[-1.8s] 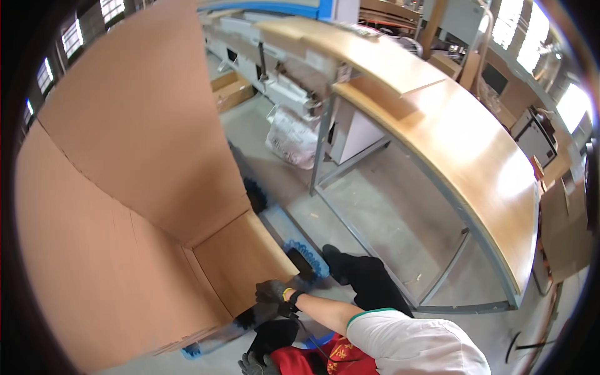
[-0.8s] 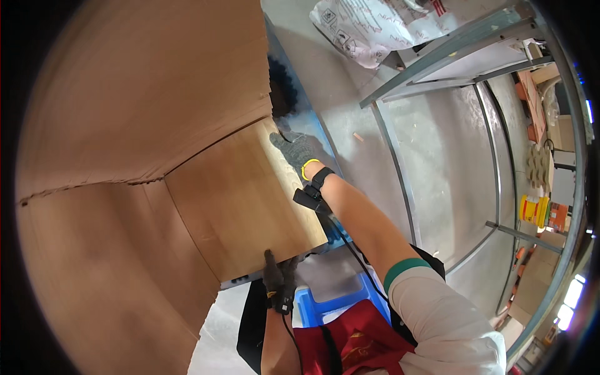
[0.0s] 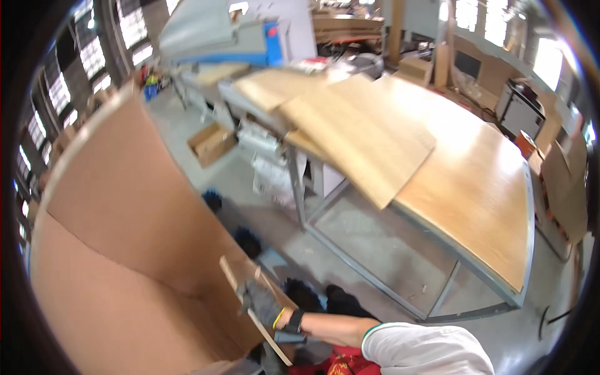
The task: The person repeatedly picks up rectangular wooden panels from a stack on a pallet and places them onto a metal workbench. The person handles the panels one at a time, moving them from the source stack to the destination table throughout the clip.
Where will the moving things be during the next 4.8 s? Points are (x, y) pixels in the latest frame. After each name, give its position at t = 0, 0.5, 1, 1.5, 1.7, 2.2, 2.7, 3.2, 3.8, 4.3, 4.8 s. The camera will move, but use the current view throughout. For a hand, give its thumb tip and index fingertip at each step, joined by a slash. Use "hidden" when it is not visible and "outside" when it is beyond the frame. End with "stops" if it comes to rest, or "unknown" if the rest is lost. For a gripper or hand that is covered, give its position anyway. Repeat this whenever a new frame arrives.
light wooden panel: (255, 309) (256, 345) (283, 354) (284, 339) (296, 337) (291, 352) (199, 307) (113, 124) (104, 112) stops
thin edge banding strip: hidden hidden hidden outside outside (389, 297) hidden hidden hidden hidden hidden
light wooden panel: (361, 136) (361, 136) (361, 136) (361, 136) (361, 136) (361, 136) (361, 136) (361, 136) (361, 136) (471, 222) (480, 208)
light wooden panel: hidden hidden (357, 121) (357, 121) (357, 121) (357, 121) (357, 121) (357, 121) (357, 121) (391, 148) (354, 126)
left hand: (266, 340)/(272, 342) (250, 330)/(251, 327) (246, 323)/(248, 323) (256, 312)/(254, 311) (261, 314)/(258, 315) (272, 354)/(271, 348) (169, 355)/(163, 344) (36, 147)/(50, 153) (186, 215)/(198, 215) (375, 190)/(365, 198) (319, 152)/(314, 162)
right hand: (245, 291)/(241, 293) (253, 345)/(252, 356) outside outside outside (336, 249)/(312, 244) (336, 290)/(311, 270) (186, 66)/(180, 64) (448, 136)/(448, 131) (486, 184)/(494, 179) (402, 125)/(412, 113)

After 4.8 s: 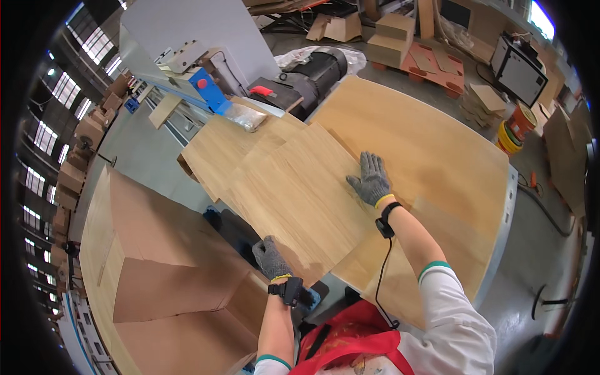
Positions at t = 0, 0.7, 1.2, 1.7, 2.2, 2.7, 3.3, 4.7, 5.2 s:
light wooden panel: (295, 199) (259, 286) (266, 319) (256, 307) (257, 312) (257, 312) (257, 312) hidden hidden
light wooden panel: hidden hidden hidden hidden (301, 207) (301, 207) (302, 255) (260, 312) (260, 312)
left hand: (267, 237)/(267, 241) (261, 330)/(267, 325) (261, 341)/(263, 343) (276, 327)/(284, 321) (277, 325)/(286, 323) (323, 330)/(326, 324) (304, 323)/(304, 318) (313, 345)/(316, 342) (377, 340)/(380, 330)
right hand: (350, 178)/(364, 155) (290, 291)/(292, 261) (288, 298)/(292, 290) (286, 299)/(290, 286) (297, 307)/(293, 302) (347, 289)/(331, 292) (304, 317)/(303, 314) (320, 324)/(312, 323) (427, 341)/(421, 335)

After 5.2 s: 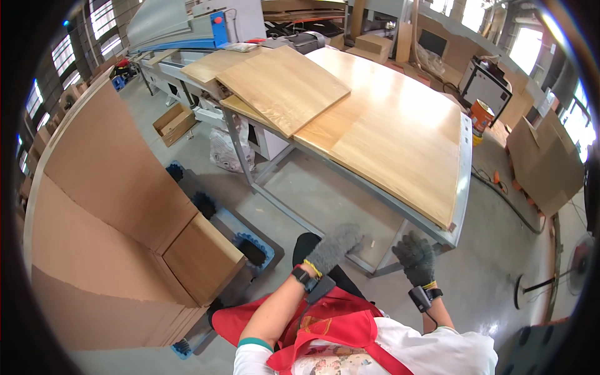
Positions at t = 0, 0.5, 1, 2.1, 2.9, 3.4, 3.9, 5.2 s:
light wooden panel: (398, 164) (398, 160) (367, 159) (193, 249) (180, 260) hidden hidden hidden
light wooden panel: (285, 89) (285, 89) (285, 89) (288, 101) (238, 252) (197, 255) (183, 254) hidden
light wooden panel: hidden hidden hidden (264, 109) (264, 109) (264, 109) (264, 165) (191, 255)
left hand: (351, 239)/(353, 227) (371, 204)/(375, 207) (382, 197)/(385, 202) (219, 264)/(207, 258) (236, 307)/(229, 299) (229, 284)/(224, 278) (251, 220)/(256, 213) (199, 305)/(204, 301)
right hand: (418, 243)/(408, 239) (440, 175)/(454, 166) (385, 265)/(377, 257) (292, 123)/(277, 132) (275, 243)/(270, 244) (286, 167)/(269, 163) (275, 237)/(270, 223) (242, 249)/(243, 250)

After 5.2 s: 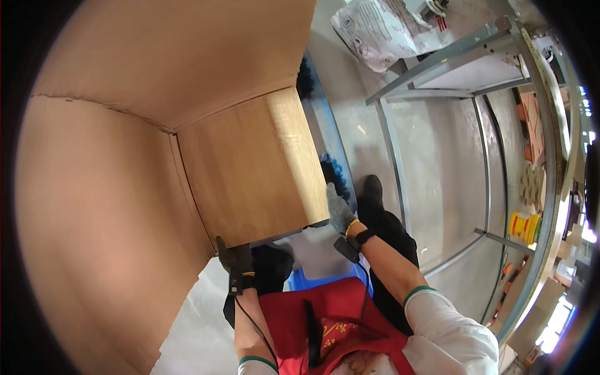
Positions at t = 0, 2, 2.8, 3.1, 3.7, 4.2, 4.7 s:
light wooden panel: hidden (267, 179) (254, 167) (248, 175) (248, 175) (248, 175) hidden
light wooden panel: hidden hidden hidden (573, 149) (552, 220) (402, 276) (261, 170)
left hand: (220, 235)/(228, 225) (239, 253)/(246, 240) (257, 221)/(263, 212) (281, 242)/(276, 236) (459, 310)/(472, 292) (305, 313)/(309, 298) (257, 305)/(268, 299)
right hand: (330, 187)/(326, 184) (326, 230)/(322, 225) (322, 162)/(325, 154) (439, 215)/(420, 199) (478, 298)/(489, 274) (408, 280)/(412, 266) (297, 209)/(294, 200)

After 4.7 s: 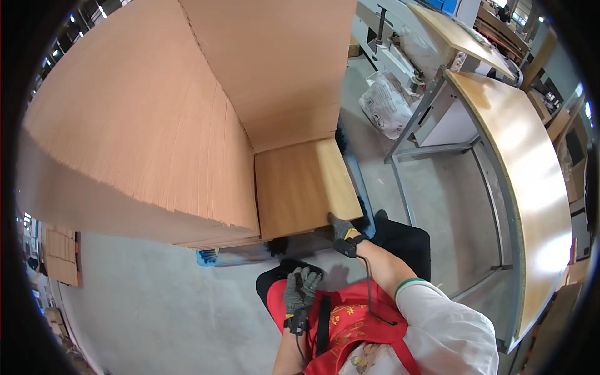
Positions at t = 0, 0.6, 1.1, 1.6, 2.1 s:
left hand: (289, 276)/(299, 271) (311, 270)/(314, 268) (343, 272)/(343, 275) (334, 280)/(331, 277) (335, 286)/(336, 281)
right hand: (326, 225)/(324, 221) (332, 251)/(332, 244) (356, 266)/(355, 262) (326, 279)/(328, 272) (325, 283)/(327, 278)

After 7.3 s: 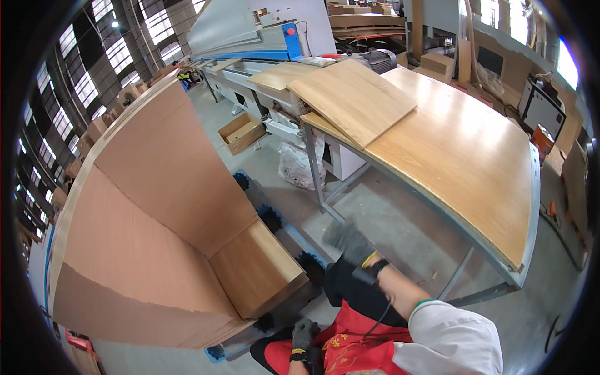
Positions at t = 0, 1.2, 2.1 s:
light wooden panel: (354, 99) (313, 243) (245, 269)
left hand: (311, 321)/(314, 323) (299, 302)/(299, 294) (275, 306)/(273, 303)
right hand: (348, 224)/(334, 230) (355, 255)/(350, 250) (282, 291)/(284, 296)

